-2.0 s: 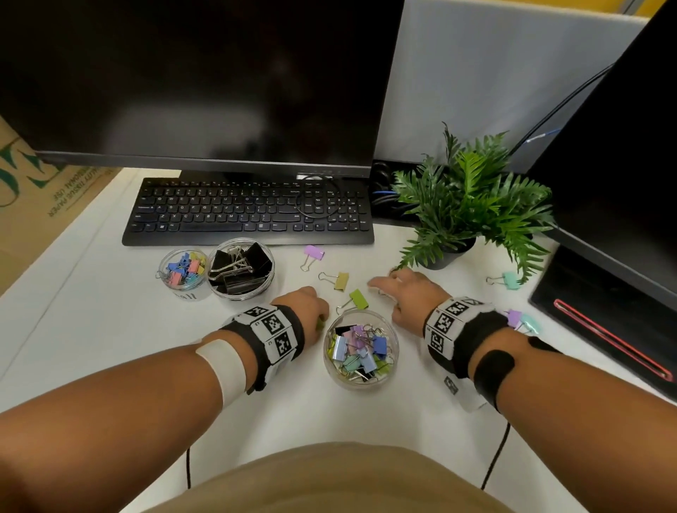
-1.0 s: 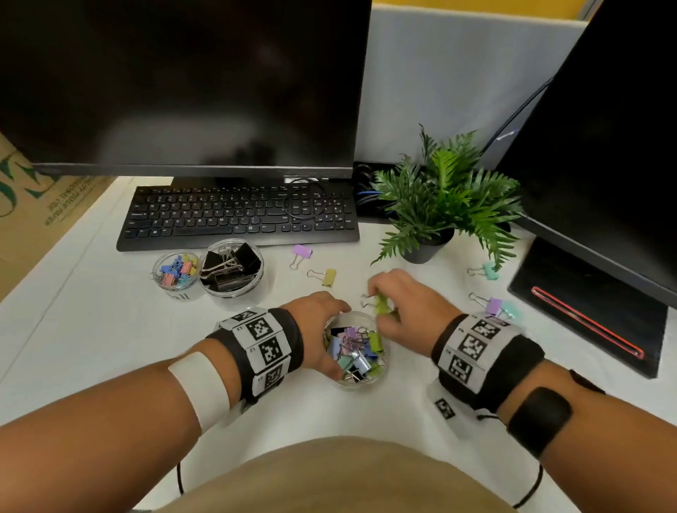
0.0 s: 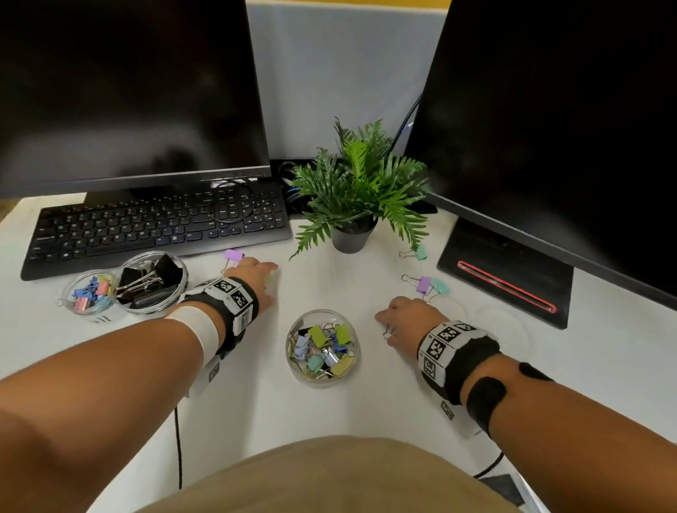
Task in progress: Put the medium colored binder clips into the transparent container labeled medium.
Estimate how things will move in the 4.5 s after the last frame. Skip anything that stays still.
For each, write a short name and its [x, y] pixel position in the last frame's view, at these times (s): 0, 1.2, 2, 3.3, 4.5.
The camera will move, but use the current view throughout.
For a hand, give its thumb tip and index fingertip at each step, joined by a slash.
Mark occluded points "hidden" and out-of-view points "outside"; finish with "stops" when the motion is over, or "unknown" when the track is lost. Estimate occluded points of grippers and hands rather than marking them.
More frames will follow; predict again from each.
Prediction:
yellow binder clip: hidden [263, 311] [263, 310] [334, 346] [334, 346]
purple binder clip: [234, 256] [234, 256] [234, 256] hidden [324, 333]
blue binder clip: [388, 331] [366, 340] [339, 326] [331, 332] hidden
purple binder clip: [423, 285] [423, 285] [423, 285] [396, 295] [392, 290]
left hand: [269, 297]/[274, 266] [254, 317]/[266, 303] [254, 318]/[266, 307] [253, 270]/[262, 250] [308, 339]/[319, 328]
right hand: [389, 335]/[379, 317] [378, 338]/[347, 322] [325, 324]/[322, 323] [401, 300]/[393, 293] [390, 291]/[389, 285]

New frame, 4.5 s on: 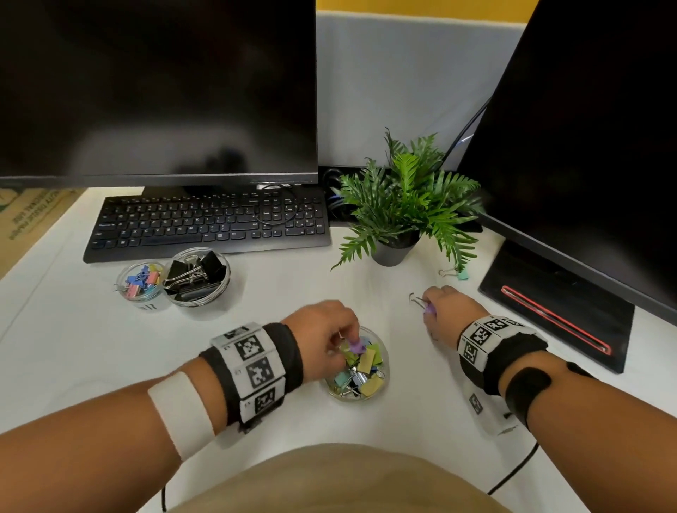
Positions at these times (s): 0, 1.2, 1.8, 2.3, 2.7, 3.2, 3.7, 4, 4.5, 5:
purple binder clip: [358, 346] [344, 374] [344, 374] [344, 374] [344, 374] [344, 374] [344, 374] [344, 374] [344, 374] hidden
purple binder clip: [428, 309] [335, 388] [335, 388] [335, 388] [335, 388] [335, 388] [335, 388] [335, 388] [335, 388] hidden
teal binder clip: hidden [426, 318] [363, 323] [363, 323] [363, 323] [363, 323] [363, 323] [363, 323] [363, 323] hidden
teal binder clip: [461, 274] [461, 274] [461, 274] [450, 274] [426, 326] [367, 343] [328, 362] [328, 362] [328, 362] hidden
clear container labeled Medium: [358, 366] [358, 366] [358, 366] [358, 366] [358, 366] [358, 366] [342, 377] [343, 380] [329, 384] [289, 352]
left hand: [342, 351]/[355, 342] [329, 322]/[337, 319] [328, 325]/[337, 322] [329, 322]/[338, 320] [328, 325]/[337, 318] [325, 328]/[334, 321] [315, 341]/[320, 336] [323, 373]/[314, 353] [290, 359]/[283, 348] [148, 431]/[135, 355]
right hand: [427, 310]/[425, 302] [423, 322]/[414, 315] [423, 293]/[416, 280] [443, 305]/[444, 270] [431, 328]/[430, 322] [362, 342]/[362, 333] [356, 370]/[332, 347] [351, 411]/[337, 384] [336, 424]/[330, 371] [287, 380]/[280, 342]

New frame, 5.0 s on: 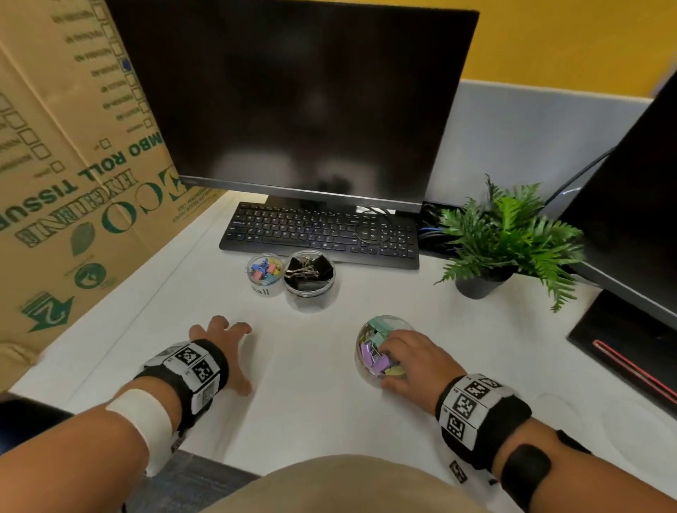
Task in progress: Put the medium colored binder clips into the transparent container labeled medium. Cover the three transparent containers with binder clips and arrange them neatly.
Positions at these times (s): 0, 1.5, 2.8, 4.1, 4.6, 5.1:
clear container labeled Medium: [384, 350] [395, 341] [368, 346] [362, 288] [366, 290] [358, 298]
clear round lid: hidden [392, 335] [373, 340] [374, 284] [383, 291] [376, 299]
left hand: [256, 391]/[250, 327] [395, 371]/[423, 314] [365, 376]/[367, 329] [356, 242]/[393, 278] [359, 281]/[383, 250] [359, 257]/[402, 315]
right hand: [378, 376]/[373, 342] [405, 381]/[416, 328] [359, 368]/[371, 306] [364, 299]/[375, 226] [369, 282]/[374, 239] [366, 333]/[367, 242]

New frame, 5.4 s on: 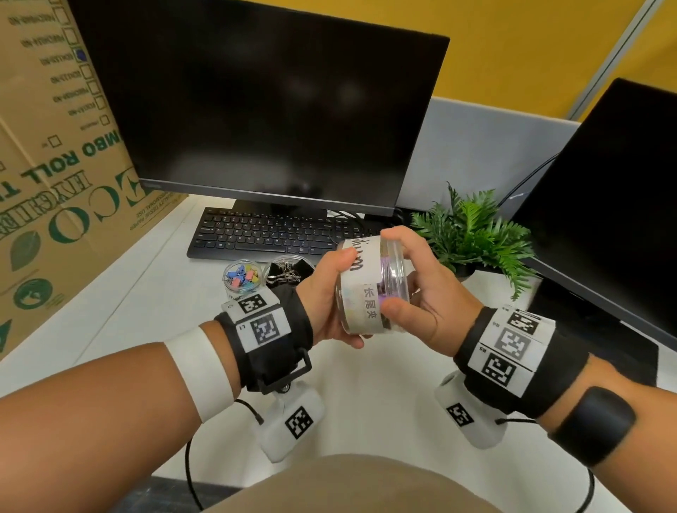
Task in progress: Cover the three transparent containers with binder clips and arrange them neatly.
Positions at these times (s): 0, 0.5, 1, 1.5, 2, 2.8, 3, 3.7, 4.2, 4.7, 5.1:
clear container labeled Medium: [369, 286] [370, 286] [356, 278] [365, 278] [365, 270] [374, 239] [372, 247] [366, 312] [383, 306] [386, 295] [386, 295]
clear round lid: [396, 282] [395, 282] [380, 275] [387, 274] [389, 266] [397, 232] [395, 242] [373, 302] [386, 297] [387, 288] [387, 288]
clear container of black binder clips: [289, 272] [289, 272] [289, 272] [289, 272] [289, 272] [289, 272] [289, 272] [289, 272] [289, 270] [322, 293] [406, 349]
left hand: [355, 250]/[391, 292] [367, 254]/[387, 277] [343, 232]/[388, 285] [354, 257]/[369, 257] [365, 256]/[354, 226] [357, 209]/[392, 235] [369, 221]/[371, 219] [336, 320]/[330, 278] [300, 305]/[273, 251] [334, 332]/[315, 274] [402, 397]/[398, 323]
right hand: [379, 302]/[374, 230] [376, 291]/[372, 230] [351, 326]/[362, 220] [367, 262]/[366, 222] [367, 253]/[359, 221] [369, 225]/[375, 174] [377, 216]/[370, 192] [355, 311]/[356, 278] [382, 322]/[358, 298] [405, 348]/[396, 335] [516, 372]/[523, 357]

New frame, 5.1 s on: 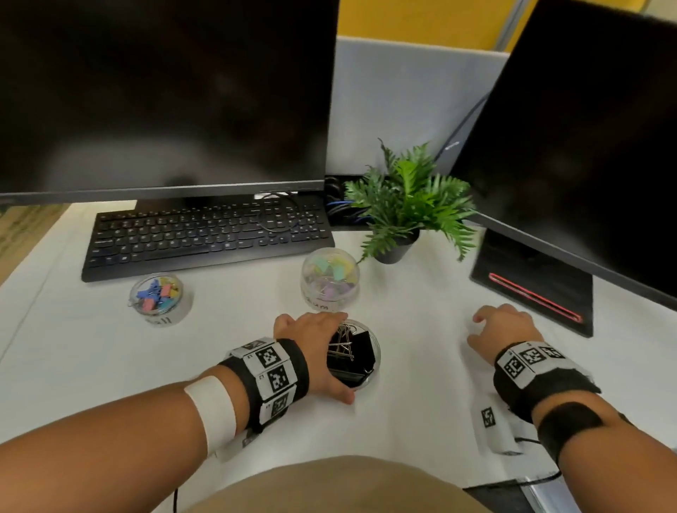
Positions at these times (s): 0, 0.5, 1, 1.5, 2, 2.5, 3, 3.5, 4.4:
clear container of black binder clips: [349, 355] [388, 368] [374, 379] [364, 397] [352, 407] [333, 388] [319, 386] [312, 379] [211, 387]
clear round lid: [518, 341] [514, 339] [430, 325] [376, 379] [365, 397] [341, 381] [325, 376] [320, 349] [208, 406]
left hand: [359, 394]/[346, 310] [384, 408]/[366, 320] [361, 380]/[345, 321] [363, 406]/[344, 334] [344, 434]/[341, 359] [337, 411]/[329, 349] [317, 414]/[311, 359] [314, 355]/[299, 329] [258, 282]/[313, 346]
right hand: [470, 333]/[476, 315] [496, 357]/[499, 355] [438, 303]/[430, 290] [368, 339]/[366, 327] [331, 381]/[319, 346] [312, 417]/[303, 345] [310, 408]/[306, 355] [307, 370]/[307, 314] [264, 383]/[245, 295]

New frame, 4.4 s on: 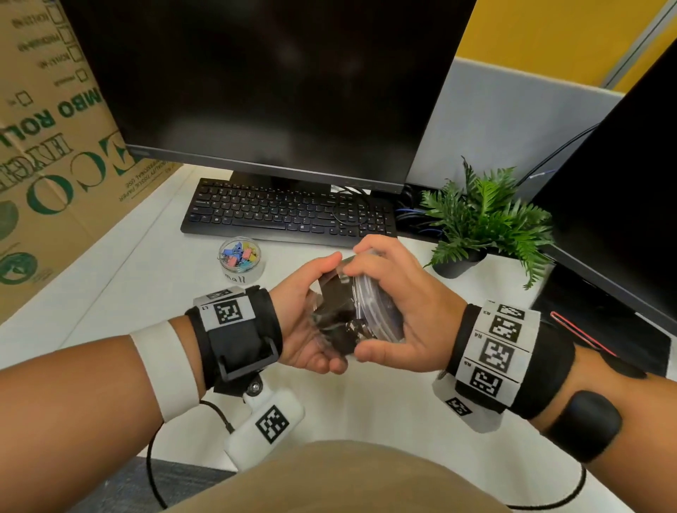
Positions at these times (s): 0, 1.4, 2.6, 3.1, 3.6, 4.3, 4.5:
clear container of black binder clips: [345, 309] [338, 290] [332, 277] [340, 279] [333, 286] [350, 268] [348, 268]
clear round lid: [377, 305] [365, 279] [394, 277] [402, 269] [355, 276] [377, 259] [378, 262]
left hand: [350, 254]/[379, 326] [335, 241]/[362, 298] [308, 246]/[353, 293] [318, 253]/[353, 287] [331, 239]/[367, 294] [337, 232]/[359, 260] [337, 226]/[369, 276]
right hand: [349, 336]/[339, 262] [340, 297]/[343, 246] [380, 312]/[351, 273] [390, 305]/[364, 259] [328, 309]/[318, 237] [358, 255]/[358, 215] [354, 274]/[358, 218]

